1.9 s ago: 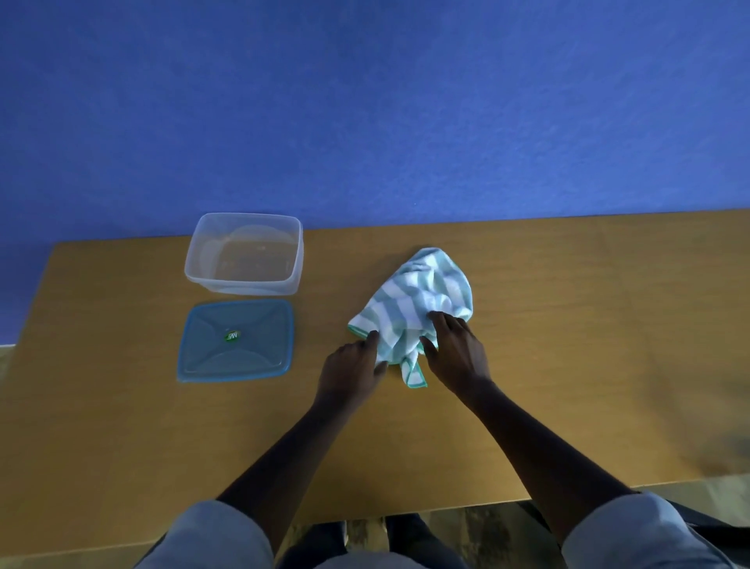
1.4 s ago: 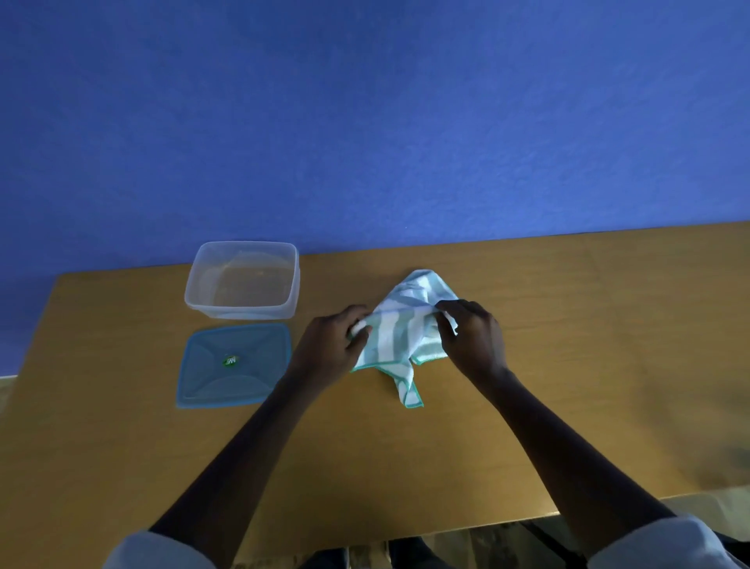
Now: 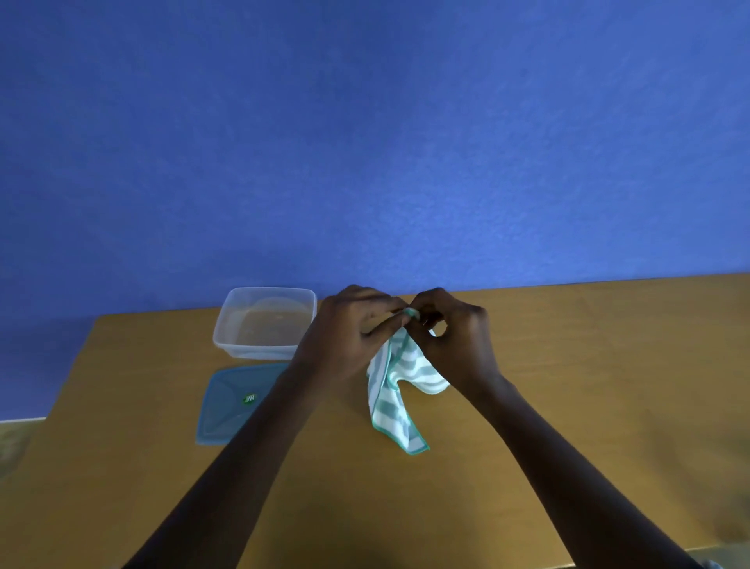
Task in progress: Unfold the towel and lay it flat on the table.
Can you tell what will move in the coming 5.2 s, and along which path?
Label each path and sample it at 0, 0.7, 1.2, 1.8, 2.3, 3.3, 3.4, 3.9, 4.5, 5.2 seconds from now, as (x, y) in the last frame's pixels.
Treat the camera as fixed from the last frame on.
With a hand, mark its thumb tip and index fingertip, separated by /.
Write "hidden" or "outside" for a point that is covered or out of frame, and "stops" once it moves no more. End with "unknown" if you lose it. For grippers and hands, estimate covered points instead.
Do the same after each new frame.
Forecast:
green and white striped towel: (397, 373) (402, 367) (401, 340) (393, 331) (397, 304) (428, 268) (425, 267) (430, 197) (422, 270) (404, 393)
left hand: (402, 315)/(405, 300) (397, 300)/(405, 287) (391, 257)/(392, 250) (404, 242)/(407, 239) (349, 208)/(350, 205) (316, 175)/(318, 172) (318, 171)/(324, 163) (312, 109)/(319, 106) (305, 229)/(312, 230) (338, 362)/(340, 360)
right hand: (409, 317)/(415, 310) (433, 318)/(428, 303) (473, 304)/(467, 294) (444, 280)/(447, 274) (507, 276)/(504, 260) (556, 201)/(550, 185) (550, 198)/(548, 177) (569, 121)/(566, 133) (528, 223)/(520, 232) (472, 361)/(477, 378)

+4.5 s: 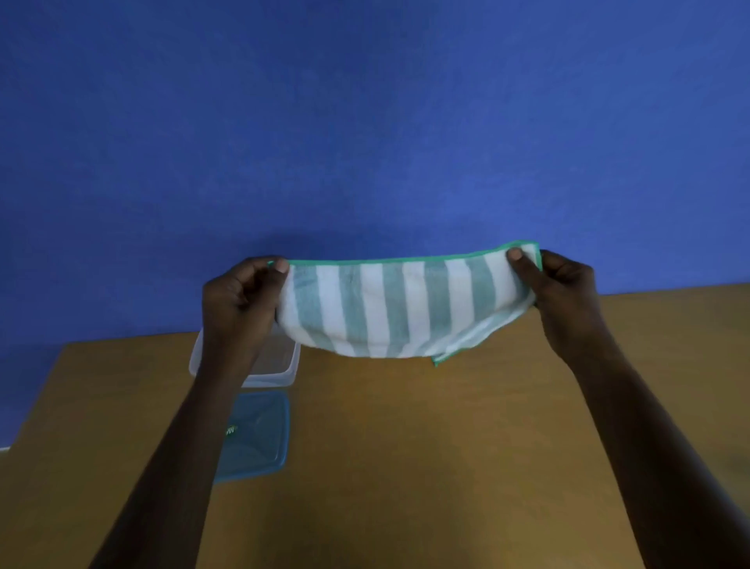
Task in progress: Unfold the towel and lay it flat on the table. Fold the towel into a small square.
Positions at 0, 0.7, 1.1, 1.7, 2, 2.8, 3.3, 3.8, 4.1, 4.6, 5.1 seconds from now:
green and white striped towel: (404, 305) (391, 427) (391, 424) (384, 408) (382, 409) (384, 411) (389, 405) stops
left hand: (279, 264)/(287, 264) (321, 395)/(322, 392) (301, 398)/(318, 392) (308, 387)/(317, 350) (308, 386)/(313, 350) (321, 389)/(319, 365) (326, 386)/(315, 361) (323, 385)/(314, 366) (326, 393)/(323, 378) (366, 422)/(356, 383) (362, 435)/(353, 394)
right hand: (513, 252)/(505, 261) (460, 388)/(466, 405) (468, 370)/(463, 379) (447, 359)/(439, 352) (440, 364)/(433, 351) (426, 357)/(430, 363) (433, 345)/(441, 337) (449, 341)/(456, 344) (441, 367)/(456, 358) (430, 379)/(437, 356) (414, 409)/(424, 380)

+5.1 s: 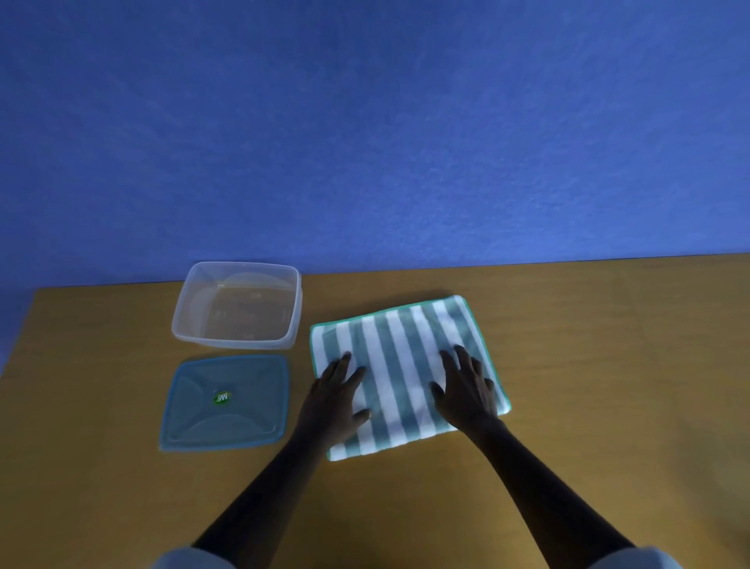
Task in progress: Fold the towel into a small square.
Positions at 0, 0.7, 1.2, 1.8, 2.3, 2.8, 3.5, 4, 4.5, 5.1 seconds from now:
green and white striped towel: (402, 374) (399, 373) (399, 382) (400, 382) (408, 353) (409, 352) (408, 379) (410, 371) stops
left hand: (371, 409)/(362, 362) (382, 417)/(367, 392) (334, 417)/(310, 401) (328, 413)/(317, 405) (330, 404)/(337, 381) (343, 384)/(338, 382) (345, 374)/(344, 375) (348, 347)/(345, 348) (350, 343)/(347, 343) (397, 378)/(392, 360)
right hand: (432, 384)/(444, 351) (426, 432)/(423, 396) (444, 435)/(457, 423) (445, 451)/(454, 433) (471, 417)/(463, 400) (471, 396)/(471, 387) (469, 373)/(469, 382) (471, 347)/(470, 351) (476, 344)/(473, 348) (445, 361)/(442, 340)

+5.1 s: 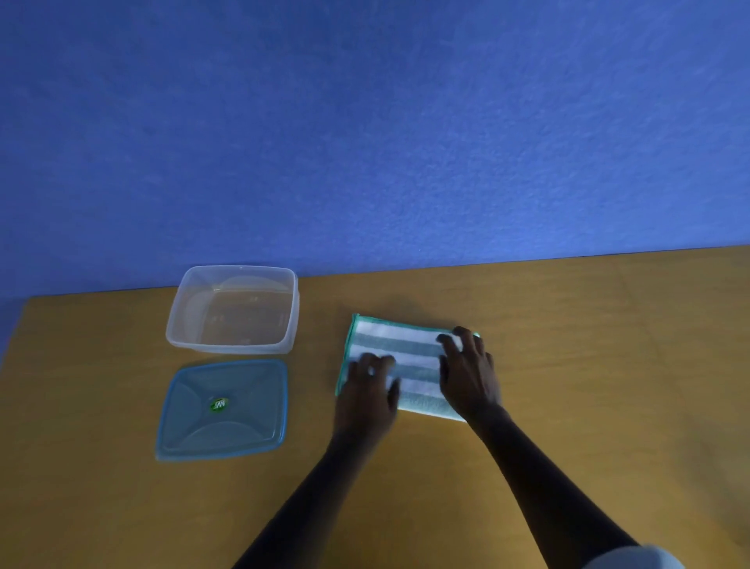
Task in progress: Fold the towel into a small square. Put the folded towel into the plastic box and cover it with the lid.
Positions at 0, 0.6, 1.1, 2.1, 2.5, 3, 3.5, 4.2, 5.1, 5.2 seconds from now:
green and white striped towel: (410, 367) (405, 376) (404, 397) (406, 389) (412, 376) (412, 373) (407, 366) (404, 362) (333, 328) (313, 327)
left hand: (397, 380)/(391, 362) (385, 398)/(372, 379) (374, 407)/(350, 410) (362, 418)/(352, 420) (346, 420)/(384, 388) (374, 377)/(363, 393) (371, 359)/(363, 374) (369, 347)/(353, 353) (299, 297)/(318, 304) (275, 296)/(296, 298)
right hand: (445, 361)/(442, 340) (440, 389)/(442, 373) (422, 409)/(418, 395) (438, 433)/(429, 409) (442, 410)/(440, 405) (445, 394)/(443, 385) (441, 358)/(446, 359) (442, 348)/(453, 358) (374, 300)/(362, 305) (359, 296)/(348, 299)

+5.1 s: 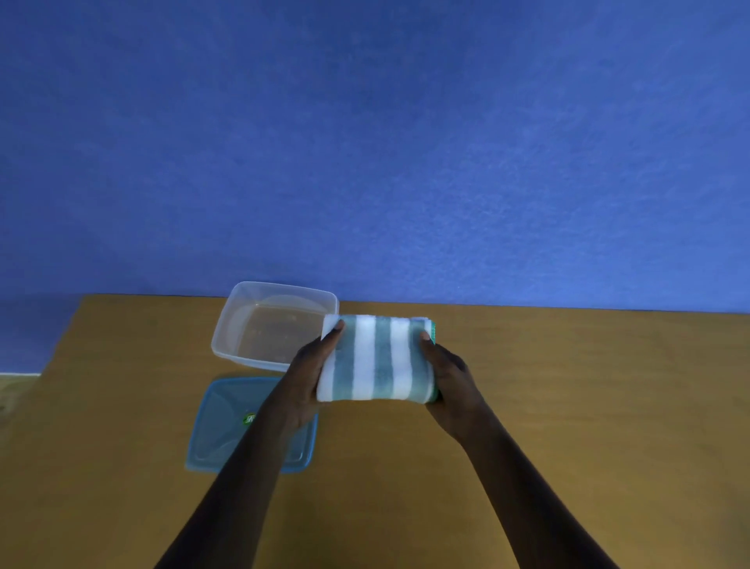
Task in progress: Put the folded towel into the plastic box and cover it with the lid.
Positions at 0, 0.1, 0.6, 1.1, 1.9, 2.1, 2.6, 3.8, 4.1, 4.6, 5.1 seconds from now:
green and white striped towel: (376, 358) (358, 355) (292, 342) (264, 319) (275, 326) (281, 327) (278, 334) (274, 339) stops
blue plastic lid: (247, 424) (247, 424) (247, 424) (247, 424) (247, 424) (247, 424) (247, 424) (249, 429) (241, 438) (247, 357) (272, 323)
left hand: (347, 324)/(361, 332) (326, 322)/(341, 325) (253, 308)/(274, 314) (226, 317)/(230, 304) (261, 324)/(268, 298) (270, 338)/(272, 309) (263, 336)/(264, 307) (195, 422)/(196, 427) (179, 424)/(186, 417) (176, 352)/(181, 344) (212, 310)/(219, 305)
right hand: (418, 335)/(402, 337) (404, 329)/(389, 330) (335, 320)/(329, 320) (313, 310)/(322, 305) (289, 331)/(298, 307) (283, 345)/(290, 325) (293, 342)/(296, 320) (300, 433)/(298, 440) (303, 439)/(303, 447) (313, 358)/(313, 356) (333, 327)/(331, 337)

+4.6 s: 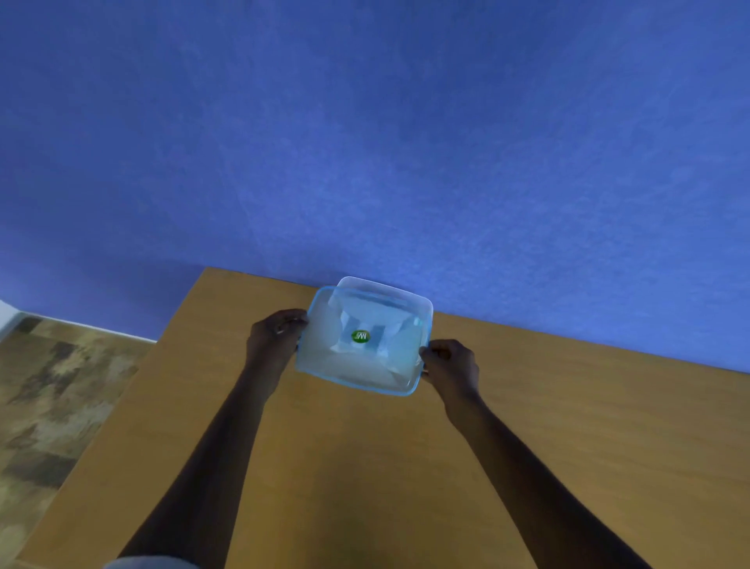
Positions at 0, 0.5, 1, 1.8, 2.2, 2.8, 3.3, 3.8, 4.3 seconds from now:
blue plastic lid: (362, 339) (379, 316) (379, 318) (380, 325) stops
left hand: (307, 322)/(310, 317) (331, 293)/(336, 291) (327, 294)/(336, 299) (331, 300)/(328, 306) (331, 303)/(335, 322) (330, 305)/(332, 337) (331, 311)/(330, 332) (331, 309)/(332, 331) (332, 309)/(332, 299)
right hand: (420, 352)/(419, 350) (436, 328)/(432, 337) (431, 324)/(431, 337) (428, 331)/(430, 321) (433, 320)/(429, 330) (434, 325)/(418, 337) (436, 328)/(420, 340) (440, 338)/(426, 347) (439, 322)/(436, 332)

